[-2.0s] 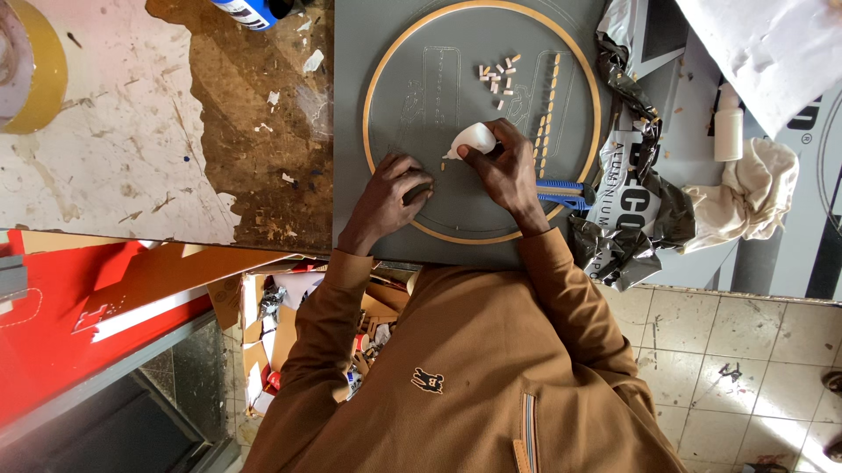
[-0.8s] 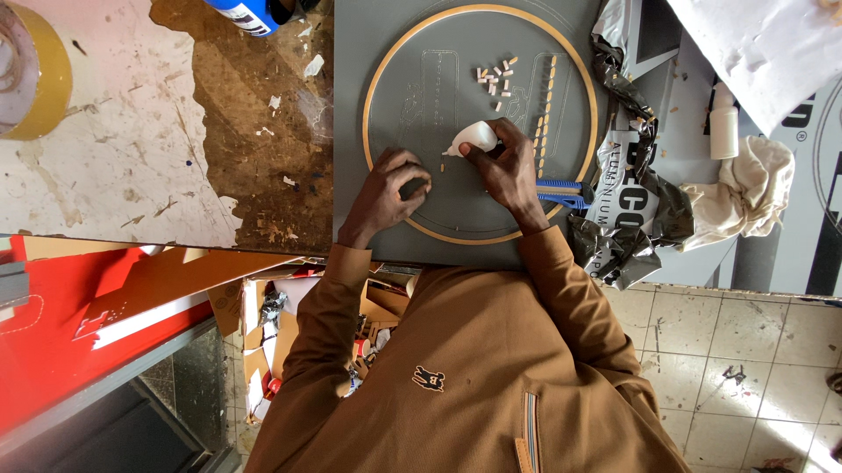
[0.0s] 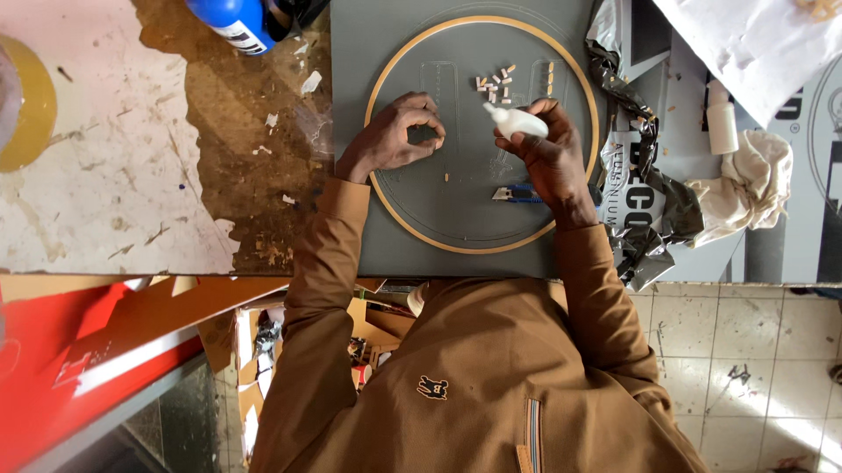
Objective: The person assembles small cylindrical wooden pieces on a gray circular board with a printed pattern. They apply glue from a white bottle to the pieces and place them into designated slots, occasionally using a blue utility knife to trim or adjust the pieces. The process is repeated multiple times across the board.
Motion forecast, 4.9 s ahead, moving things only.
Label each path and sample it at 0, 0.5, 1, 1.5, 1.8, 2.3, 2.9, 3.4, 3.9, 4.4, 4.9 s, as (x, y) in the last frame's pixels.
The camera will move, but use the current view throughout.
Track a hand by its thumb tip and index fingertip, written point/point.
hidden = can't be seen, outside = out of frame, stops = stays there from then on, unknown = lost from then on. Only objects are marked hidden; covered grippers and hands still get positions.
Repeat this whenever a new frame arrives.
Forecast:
small white glue bottle: (518, 124) (497, 134) (494, 127) stops
small cylindrical wooden piece: (438, 142) (437, 157) (443, 156) (444, 150) (444, 149) (443, 147) (443, 144) hidden hidden hidden (447, 165)
left hand: (437, 143)/(435, 139) (438, 159)/(436, 152) (441, 156)/(440, 149) (447, 150)/(440, 145) (448, 154)/(443, 146) (447, 153)/(440, 145) (445, 147)/(439, 142) (444, 164)/(442, 157) (446, 168)/(437, 160) stops
right hand: (513, 135)/(528, 115) (484, 146)/(487, 118) (516, 139)/(508, 87) (527, 142)/(524, 132) (466, 159)/(468, 160) (471, 181)/(460, 169) (462, 173)/(451, 168) (458, 162)/(454, 159) (465, 162)/(455, 160) stops

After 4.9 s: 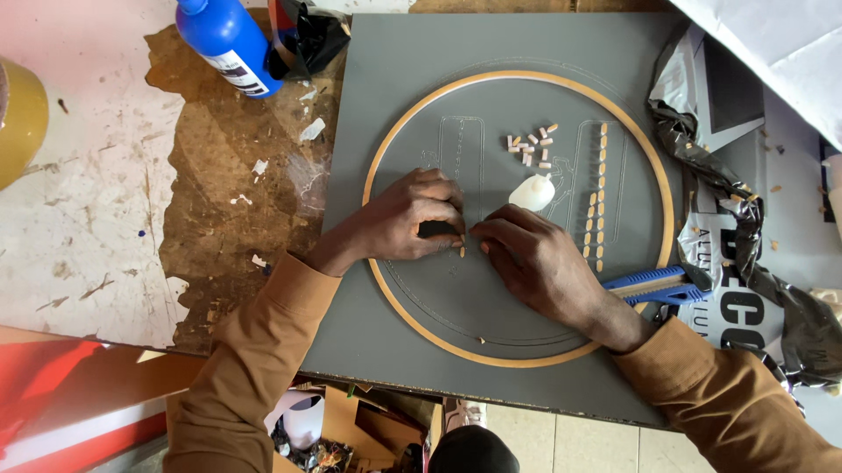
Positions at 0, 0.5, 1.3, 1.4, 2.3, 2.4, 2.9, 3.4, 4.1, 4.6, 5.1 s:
left hand: (465, 242)/(456, 237) (463, 236)/(453, 234) (461, 234)/(454, 235) (462, 234)/(454, 235) (457, 228)/(457, 236) stops
right hand: (487, 239)/(474, 236) (483, 249)/(466, 246) (481, 249)/(464, 245) (480, 249)/(463, 245) (474, 252)/(460, 247) (475, 250)/(458, 246) (474, 250)/(461, 247) (474, 250)/(461, 247) (473, 249)/(462, 247) (476, 247)/(459, 245) (481, 246)/(466, 242)

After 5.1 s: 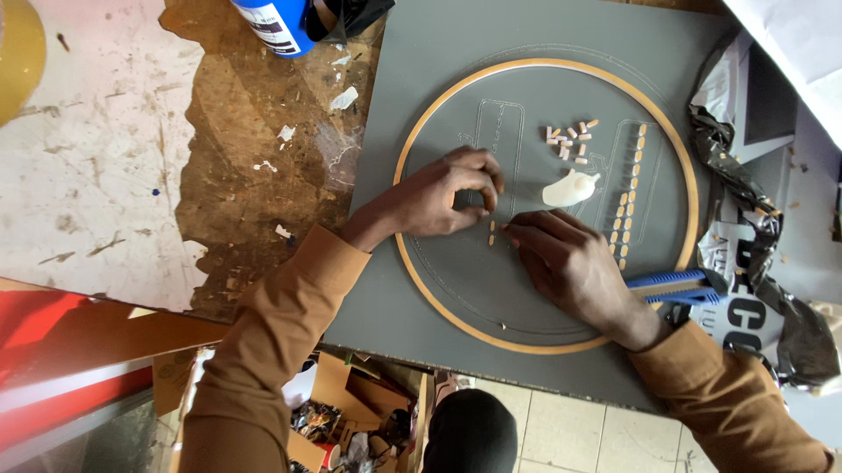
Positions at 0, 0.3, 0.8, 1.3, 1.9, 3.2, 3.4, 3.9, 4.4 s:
right hand: (516, 239)/(501, 233) (510, 248)/(498, 243) (504, 268)/(502, 235) stops

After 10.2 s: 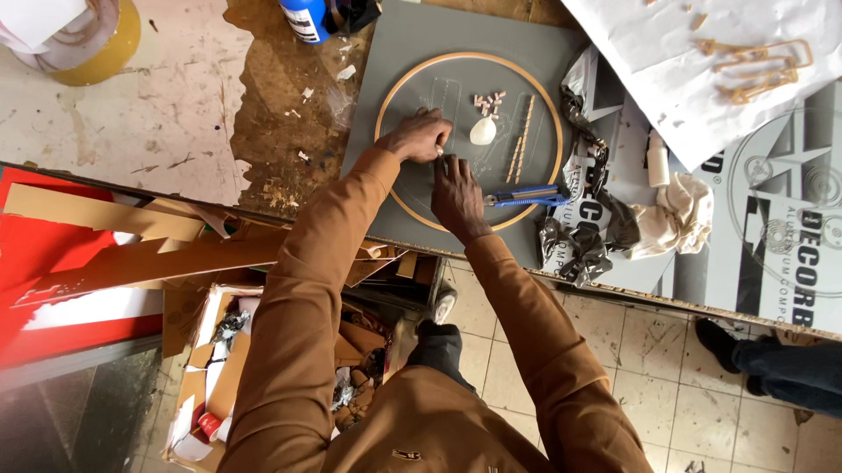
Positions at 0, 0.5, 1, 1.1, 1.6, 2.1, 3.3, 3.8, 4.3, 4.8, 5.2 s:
blue utility knife: (528, 196) (528, 196) (528, 196) (528, 196) (528, 196) (528, 196) (528, 196) (528, 196) (534, 200) (504, 191) (481, 183)
small cylindrical wooden piece: hidden hidden hidden hidden hidden hidden (476, 112) (463, 128) (455, 127) (457, 128) (470, 125)
left hand: (443, 149)/(439, 148) (442, 156)/(437, 150) (427, 144)/(425, 142) (427, 145)/(425, 144) (423, 136)/(424, 135) (427, 138)/(424, 135) (476, 118)/(475, 121) (462, 128)/(467, 125) (456, 130)/(455, 124) (455, 130)/(451, 105) (466, 130)/(466, 112)
right hand: (444, 189)/(440, 164) (439, 195)/(439, 160) (436, 202)/(435, 166) (438, 202)/(436, 169) (488, 158)/(481, 149) (471, 152)/(479, 139) (483, 158)/(490, 133) (518, 185)/(510, 155) (503, 214)/(498, 201) (490, 180)/(494, 154) (485, 137)/(470, 142)

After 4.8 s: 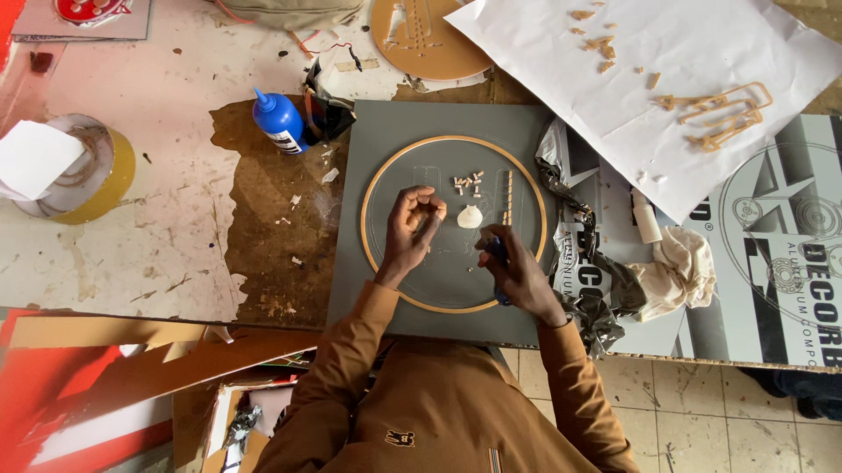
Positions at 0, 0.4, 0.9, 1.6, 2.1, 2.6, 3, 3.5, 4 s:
blue utility knife: (499, 264) (474, 262) (472, 269) (477, 274) stops
left hand: (441, 212)/(432, 190) (451, 215)/(447, 200) (443, 221)/(441, 202) (445, 227)/(447, 214) (441, 229)/(440, 214) (442, 228)/(440, 218) stops
right hand: (483, 255)/(482, 230) (471, 218)/(457, 224) (460, 220)/(451, 224) (461, 225)/(449, 232) stops

